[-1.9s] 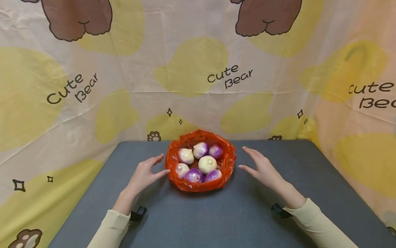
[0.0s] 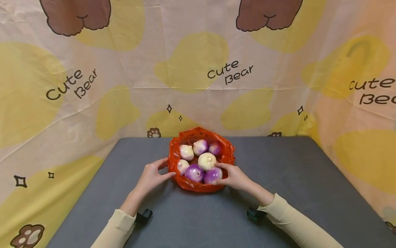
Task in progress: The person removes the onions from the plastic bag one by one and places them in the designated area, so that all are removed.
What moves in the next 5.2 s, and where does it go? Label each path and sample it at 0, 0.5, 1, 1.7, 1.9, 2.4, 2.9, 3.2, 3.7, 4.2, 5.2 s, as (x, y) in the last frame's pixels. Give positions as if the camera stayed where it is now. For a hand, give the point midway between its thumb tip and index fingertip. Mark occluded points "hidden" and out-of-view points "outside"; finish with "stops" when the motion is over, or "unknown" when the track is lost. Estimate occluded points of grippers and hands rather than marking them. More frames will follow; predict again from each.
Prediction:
purple onion: (213, 176) (213, 176) (213, 176) (213, 174) (214, 173) (218, 168) (226, 164) (232, 163) (238, 161) (245, 160) (251, 158)
right hand: (211, 174) (210, 175) (210, 176) (211, 173) (212, 171) (216, 167) (224, 164) (229, 162) (237, 160) (244, 159) (250, 157)

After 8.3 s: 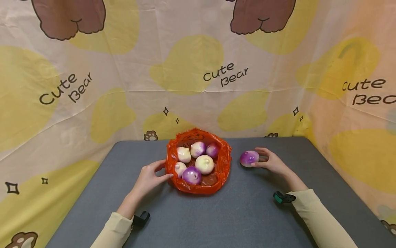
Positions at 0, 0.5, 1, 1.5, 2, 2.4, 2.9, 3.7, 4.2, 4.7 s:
right hand: (252, 156) (258, 156) (257, 152) (241, 152) (223, 157) (211, 162) (199, 169) (192, 174) (190, 176) (189, 178)

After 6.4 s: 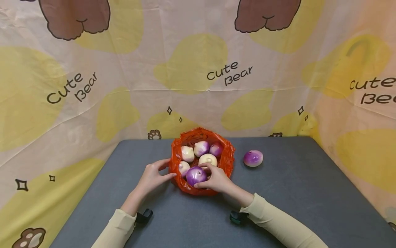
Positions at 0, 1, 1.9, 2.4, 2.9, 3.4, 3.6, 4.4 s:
purple onion: (196, 176) (205, 172) (219, 168) (230, 166) (243, 164) (252, 162) (256, 162) (274, 159)
right hand: (194, 176) (203, 171) (217, 167) (228, 165) (240, 163) (250, 161) (254, 161) (272, 157)

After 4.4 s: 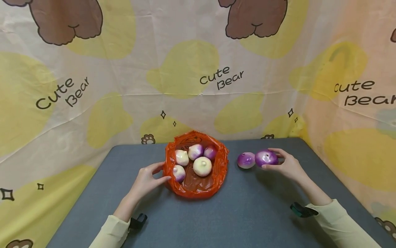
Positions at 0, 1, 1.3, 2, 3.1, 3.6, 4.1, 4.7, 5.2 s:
right hand: (264, 157) (267, 156) (266, 157) (264, 158) (264, 157) (267, 157) (272, 157) (262, 154) (244, 153)

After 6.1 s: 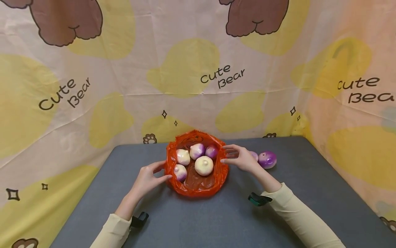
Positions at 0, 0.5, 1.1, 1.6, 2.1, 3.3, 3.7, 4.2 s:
right hand: (220, 154) (211, 156) (208, 160) (206, 162) (202, 165) (199, 166) stops

